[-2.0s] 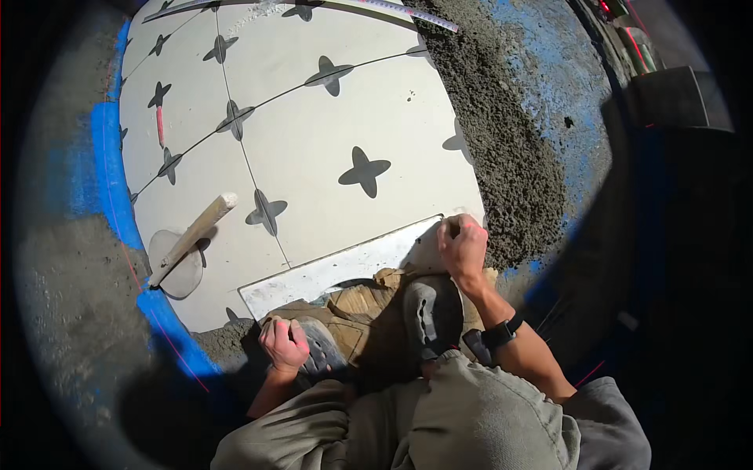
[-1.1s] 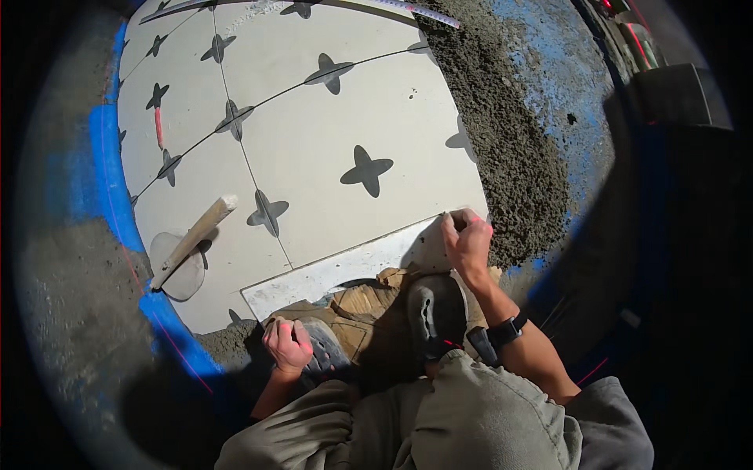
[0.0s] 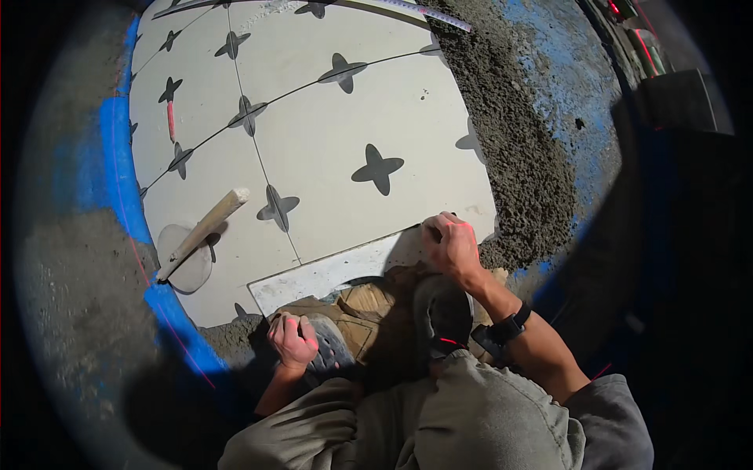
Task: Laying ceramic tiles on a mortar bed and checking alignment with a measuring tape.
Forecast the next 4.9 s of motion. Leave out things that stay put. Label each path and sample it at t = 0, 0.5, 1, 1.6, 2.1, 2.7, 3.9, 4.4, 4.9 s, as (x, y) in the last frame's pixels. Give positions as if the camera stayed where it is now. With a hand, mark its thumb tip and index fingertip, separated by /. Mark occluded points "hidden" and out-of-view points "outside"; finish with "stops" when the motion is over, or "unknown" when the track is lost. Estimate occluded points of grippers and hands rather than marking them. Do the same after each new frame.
left hand: (303, 318)/(298, 325) (331, 302)/(324, 307) (383, 248)/(375, 245) (363, 253)/(356, 254) (332, 321)/(328, 307) (296, 303)/(302, 304) (257, 292)/(259, 295) (255, 290)/(257, 293) (253, 288)/(253, 286)
right hand: (426, 231)/(426, 225) (428, 257)/(434, 255) (433, 256)/(434, 259) (422, 262)/(417, 255) (379, 299)/(383, 302) (390, 272)/(393, 268) (403, 240)/(410, 238) stops

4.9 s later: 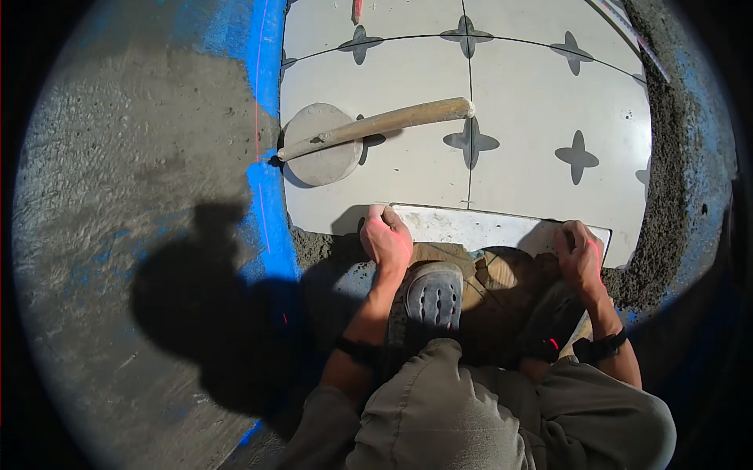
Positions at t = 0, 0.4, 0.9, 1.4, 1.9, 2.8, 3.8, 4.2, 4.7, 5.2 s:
left hand: (387, 209)/(386, 207) (388, 206)/(387, 210) (350, 266)/(349, 274) (340, 275)/(332, 284) (348, 265)/(345, 267) (356, 260)/(352, 265) (421, 207)/(416, 208) (425, 206)/(420, 208) (420, 206)/(420, 209) (434, 202)/(434, 213)

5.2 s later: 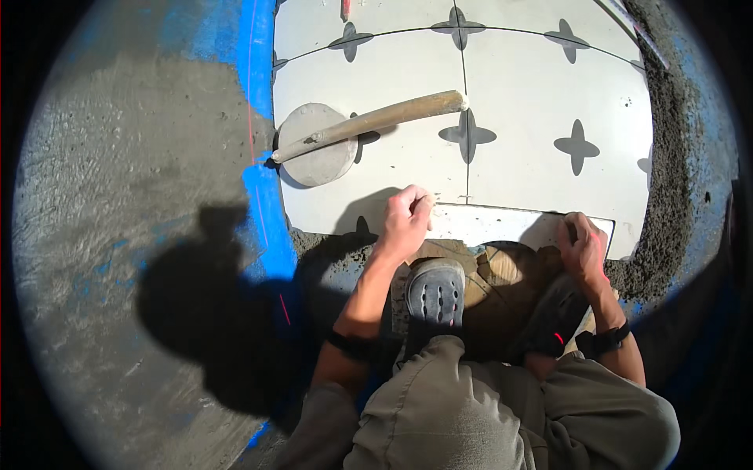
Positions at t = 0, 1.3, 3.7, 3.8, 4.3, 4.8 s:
left hand: (431, 198)/(432, 208) (384, 211)/(381, 215) (361, 254)/(364, 255) (355, 261)/(357, 262) (349, 279)/(348, 285) (355, 279)/(357, 271)
right hand: (561, 223)/(568, 224) (563, 223)/(569, 225) (561, 223)/(567, 225) (560, 223)/(566, 224) (555, 227)/(562, 225) (544, 232)/(553, 224)

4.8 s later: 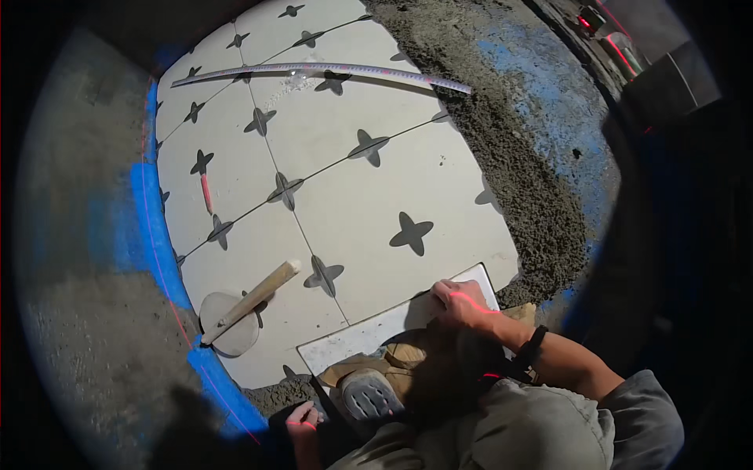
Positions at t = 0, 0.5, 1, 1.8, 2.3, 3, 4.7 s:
left hand: (313, 410)/(312, 403) (311, 404)/(315, 403) (310, 398)/(316, 404) (311, 400)/(312, 411) (291, 398)/(294, 412) (196, 296)/(194, 306) (215, 350)/(218, 348)
right hand: (432, 306)/(437, 294) (435, 304)/(440, 292) (436, 300)/(442, 292) (437, 299)/(442, 293) (454, 278)/(456, 276) (484, 150)/(485, 142) (522, 212)/(517, 201)

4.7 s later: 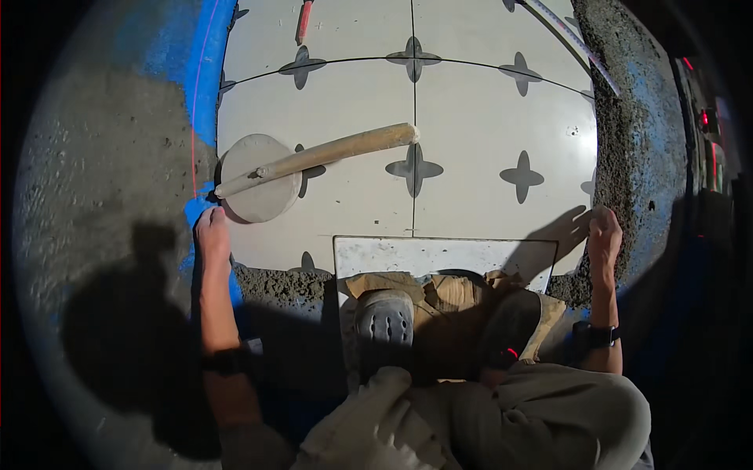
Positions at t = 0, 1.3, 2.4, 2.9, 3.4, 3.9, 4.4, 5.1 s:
white measuring tape strip: (544, 12) (544, 12) (544, 12) (544, 12) (544, 12) outside outside outside
left hand: (218, 208)/(221, 206) (401, 230)/(404, 227) (392, 230)/(395, 227) (367, 234)/(358, 241) (325, 246)/(321, 257) (313, 259)/(314, 257) (325, 255)/(330, 244) (439, 215)/(435, 201)
right hand: (598, 220)/(597, 208) (588, 213)/(591, 212) (589, 268)/(590, 264) (589, 291)/(598, 284) (607, 244)/(610, 245) (616, 108)/(620, 107) (613, 99)/(616, 91) (578, 113)/(577, 123)

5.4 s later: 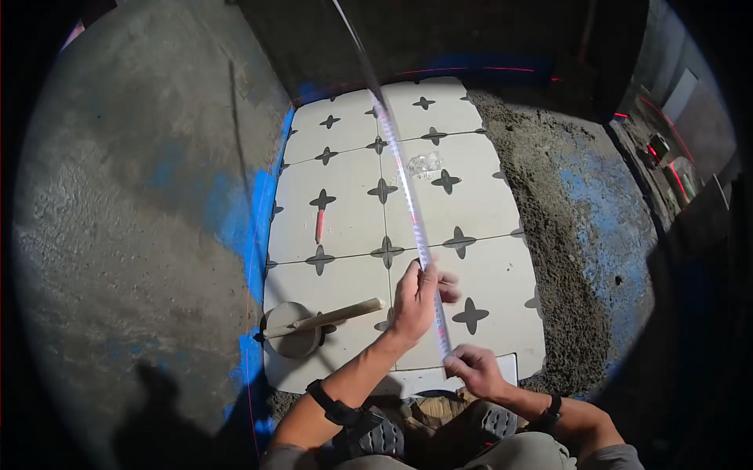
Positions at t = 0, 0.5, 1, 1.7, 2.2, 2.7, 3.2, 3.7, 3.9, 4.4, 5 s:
white measuring tape strip: (402, 170) (506, 326) (445, 461) (401, 461) (395, 465) outside (382, 469) (395, 468) (400, 464) (377, 456) (359, 459)
left hand: (427, 267)/(437, 266) (377, 402)/(374, 409) (335, 433)/(327, 421) (307, 399)/(303, 390) (307, 397)/(307, 390) (296, 401)/(305, 391) (299, 396)/(311, 386) (320, 404)/(315, 399) (308, 407)/(314, 393) stops
right hand: (450, 359)/(449, 364) (607, 217)/(591, 217) (599, 318)/(602, 329) (523, 378)/(530, 384) (520, 368)/(525, 374) (518, 365)/(522, 368) (525, 398)/(528, 401) (554, 380)/(554, 393) (583, 366)/(576, 389) (527, 374)/(529, 381) (512, 367)/(515, 371)

